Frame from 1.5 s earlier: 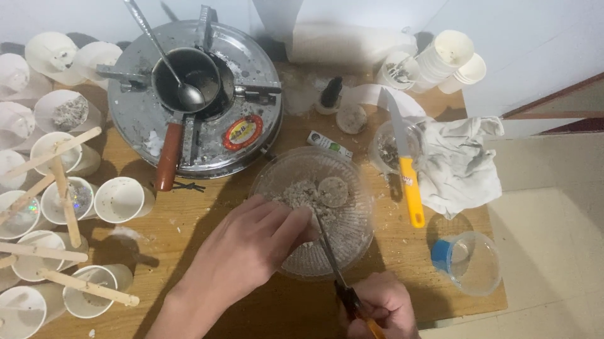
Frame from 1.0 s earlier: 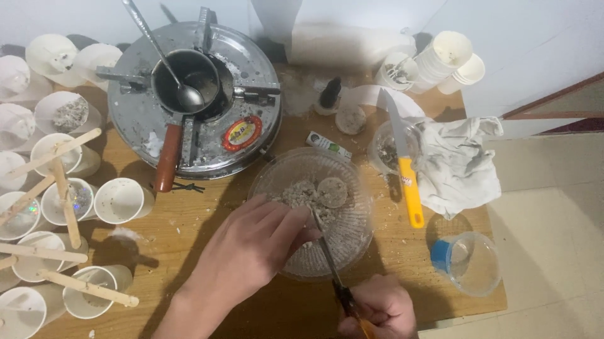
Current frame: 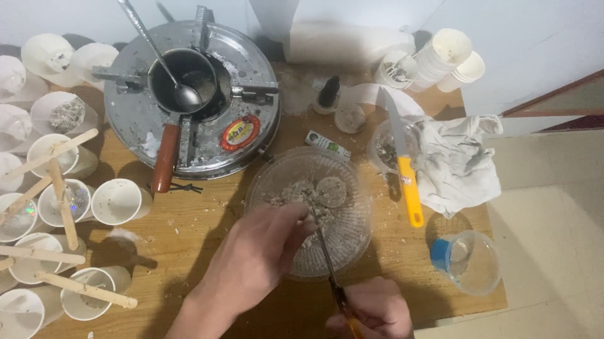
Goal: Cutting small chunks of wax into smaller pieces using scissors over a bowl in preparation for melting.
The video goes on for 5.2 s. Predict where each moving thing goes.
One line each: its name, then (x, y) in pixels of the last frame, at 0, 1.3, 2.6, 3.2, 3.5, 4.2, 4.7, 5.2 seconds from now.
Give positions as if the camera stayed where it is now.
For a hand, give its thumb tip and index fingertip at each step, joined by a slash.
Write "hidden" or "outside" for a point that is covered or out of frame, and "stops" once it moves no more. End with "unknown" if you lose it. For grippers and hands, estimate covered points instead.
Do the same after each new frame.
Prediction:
orange-handled scissors: (335, 285) (350, 293) (355, 296) (356, 294) (359, 293) (366, 282) (352, 277) (354, 274)
small white wax chunk: (308, 218) (311, 226) (308, 234) (311, 226) (311, 223) (319, 208) (315, 207) (313, 208)
left hand: (307, 230)/(306, 219) (311, 233)/(308, 219) (310, 247)/(308, 232) (314, 238)/(310, 225) (315, 234)/(311, 225) (325, 222)/(314, 213) (314, 221)/(314, 208) (313, 219)/(313, 214)
right hand: (319, 322)/(361, 324) (371, 330)/outside (374, 335)/(407, 314) (372, 319)/(410, 309) (372, 324)/(408, 318) (347, 319)/(399, 321) (337, 300)/(382, 313) (342, 293)/(388, 308)

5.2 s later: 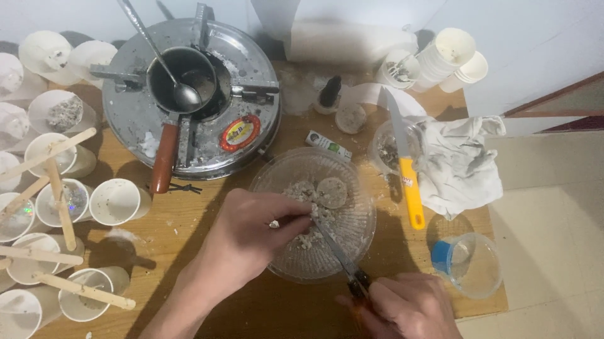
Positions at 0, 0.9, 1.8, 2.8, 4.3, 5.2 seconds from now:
orange-handled scissors: (354, 277) (354, 277) (362, 279) (370, 292) (365, 289) (373, 285)
right hand: (342, 296)/(388, 312) (340, 304)/(381, 308) (347, 299)/(387, 309) (358, 325)/(413, 320) (347, 317)/(405, 317) (361, 315)/(409, 325)

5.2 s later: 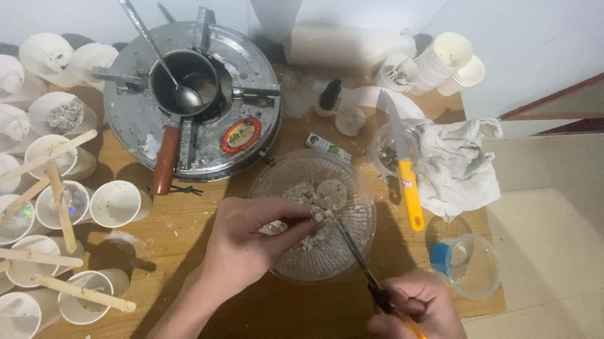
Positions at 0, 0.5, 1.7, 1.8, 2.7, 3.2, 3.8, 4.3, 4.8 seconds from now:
orange-handled scissors: (374, 286) (377, 293) (388, 290) (388, 290) (387, 294) (389, 293) (392, 297) (387, 288) (388, 289)
small white wax chunk: (318, 215) (318, 218) (319, 234) (318, 233) (316, 232) (317, 238) stops
left hand: (320, 227)/(310, 219) (321, 232)/(312, 220) (321, 244)/(311, 237) (320, 243)/(310, 236) (319, 242)/(313, 231) (318, 247)/(316, 234) stops
right hand: (362, 316)/(409, 326) (354, 326)/(417, 321) (391, 324)/(440, 305) (385, 321)/(438, 301) (380, 329)/(431, 310) (374, 330)/(427, 316) (388, 332)/(437, 304) (383, 335)/(439, 303) (380, 334)/(438, 310)

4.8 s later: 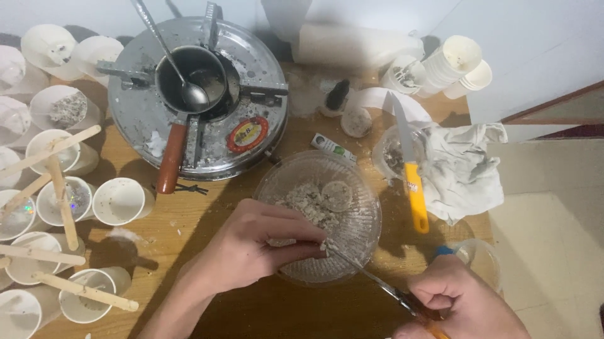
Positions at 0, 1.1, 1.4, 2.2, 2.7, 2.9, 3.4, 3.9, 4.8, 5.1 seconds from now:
orange-handled scissors: (394, 293) (387, 287) (387, 284) (407, 280) (374, 261) (370, 255) (368, 256) (367, 253) (365, 249) (366, 243)
left hand: (326, 254)/(325, 242) (328, 254)/(322, 243) (330, 254)/(323, 243) (282, 226)/(266, 231) (258, 226)/(285, 227) (252, 229)/(284, 229) (272, 218)/(291, 219) (278, 217)/(283, 217) (281, 216)/(290, 210) (285, 213)/(282, 217)
right hand: (386, 338)/(444, 316) (374, 331)/(440, 307) (374, 329)/(440, 308) (408, 319)/(458, 310) (395, 282)/(424, 275) (412, 279)/(417, 269) (383, 290)/(415, 268) (378, 282)/(413, 267) (415, 245)/(422, 278) (412, 257)/(405, 264)

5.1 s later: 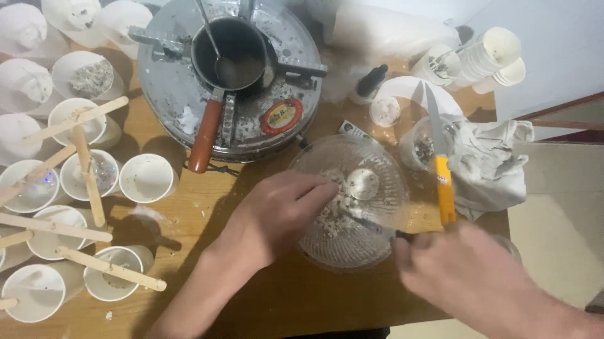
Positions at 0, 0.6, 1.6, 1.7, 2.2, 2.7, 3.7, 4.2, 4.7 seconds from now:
orange-handled scissors: (391, 234) (441, 277) (438, 277) (436, 276) (429, 270) (430, 274) (427, 273) (426, 270) (427, 268)
small white wax chunk: hidden (374, 213) (379, 227) (379, 226) (376, 223) (373, 232) (373, 236) (375, 236) (375, 231)
left hand: (317, 199)/(317, 203) (370, 225)/(370, 212) (381, 246)/(381, 230) (381, 245)/(380, 229) (376, 240)/(374, 225) (373, 248)/(376, 231) stops
right hand: (438, 249)/(431, 256) (434, 320)/(484, 291) (437, 320)/(481, 279) (434, 318)/(481, 273) (425, 311)/(481, 275) (435, 321)/(480, 270) (435, 325)/(477, 274) (428, 320)/(476, 277) (432, 318)/(479, 270)

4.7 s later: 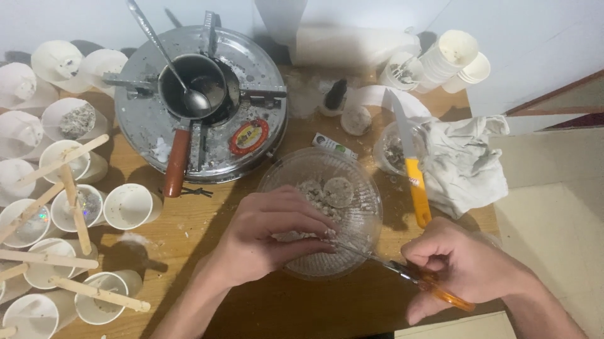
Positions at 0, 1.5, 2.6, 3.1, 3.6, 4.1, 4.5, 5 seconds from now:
orange-handled scissors: (398, 268) (404, 267) (402, 262) (397, 259) (393, 250) (381, 250) (385, 253) (402, 273)
small white wax chunk: (330, 236) (332, 234) (326, 227) (325, 225) hidden hidden hidden hidden
left hand: (334, 253)/(332, 236) (336, 250)/(333, 232) (326, 238)/(323, 226) (329, 235)/(325, 223) (326, 225)/(313, 222) (350, 221)/(362, 232) (332, 205)/(343, 211) (336, 225)/(335, 186)
right hand: (404, 319)/(448, 267) (406, 311)/(450, 265) (404, 307)/(451, 264) (397, 305)/(450, 264) (393, 280)/(433, 274) (391, 271)/(433, 273) (389, 281)/(440, 285) (392, 312)/(454, 306)

